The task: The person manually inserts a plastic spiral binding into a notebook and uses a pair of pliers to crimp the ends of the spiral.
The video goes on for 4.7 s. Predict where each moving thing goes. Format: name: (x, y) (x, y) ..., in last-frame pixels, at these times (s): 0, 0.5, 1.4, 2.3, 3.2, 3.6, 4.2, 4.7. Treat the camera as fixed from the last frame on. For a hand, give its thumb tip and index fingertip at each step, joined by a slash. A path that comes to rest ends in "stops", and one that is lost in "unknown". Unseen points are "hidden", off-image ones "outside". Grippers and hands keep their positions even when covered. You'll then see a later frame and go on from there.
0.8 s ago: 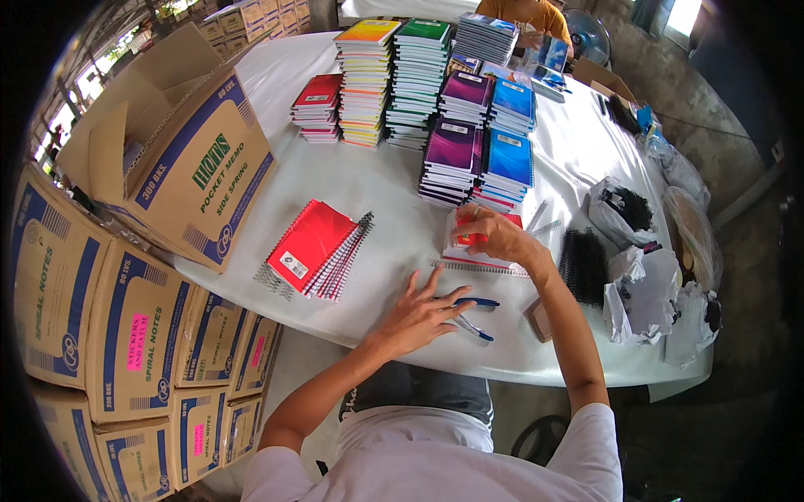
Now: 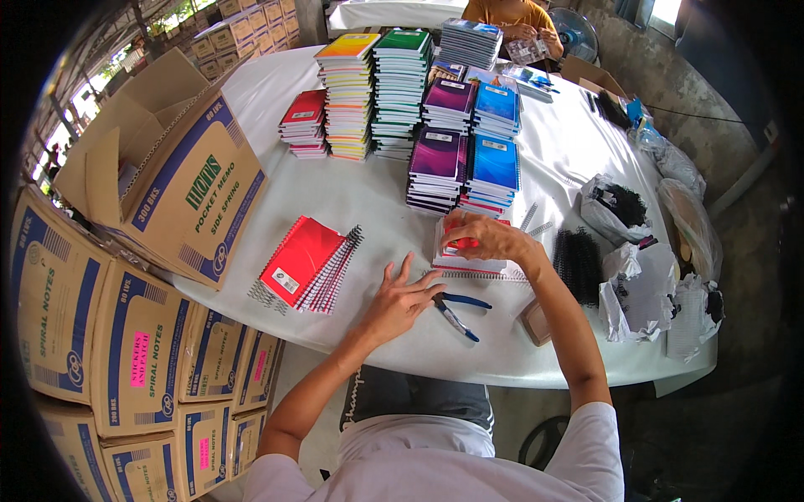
red pocket notebook: (477, 238) (473, 231) (428, 336) (421, 326) (409, 330) (412, 326) (401, 336) (397, 326)
black spiral binding coil: (480, 276) (480, 276) (480, 276) (455, 318) (461, 326) (482, 338) (471, 349) (471, 336)
left hand: (427, 303)/(442, 286) (453, 212)/(455, 214) (440, 344)/(440, 290) (437, 337)/(430, 295) (441, 334)/(455, 300) (440, 343)/(450, 311) (427, 350)/(437, 292) (427, 340)/(427, 268)
right hand: (459, 257)/(443, 245) (465, 247)/(469, 237) (441, 349)/(435, 325) (467, 325)/(459, 313) (466, 330)/(461, 320) (499, 327)/(501, 306) (507, 342)/(487, 316) (454, 324)/(434, 309)

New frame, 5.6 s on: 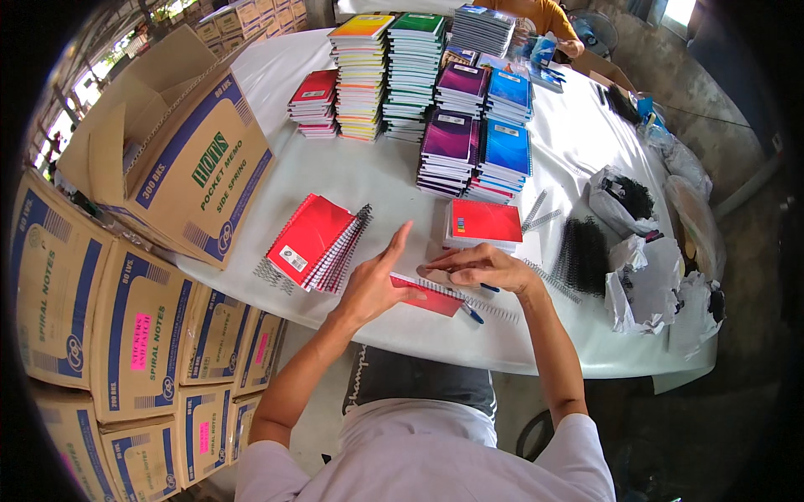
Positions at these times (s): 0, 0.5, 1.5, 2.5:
red pocket notebook: (426, 296) (429, 301) (437, 301) (402, 264)
black spiral binding coil: (462, 297) (459, 291) (457, 309) (416, 267)
blue-handled pliers: (471, 302) (471, 302) (471, 302) (462, 278)
left hand: (426, 299)/(407, 220) (428, 304)/(399, 236) (430, 301)/(394, 235) (407, 294)/(400, 257)
right hand: (460, 284)/(436, 270) (461, 275)/(438, 267) (445, 291)/(428, 276) (455, 300)/(455, 272)

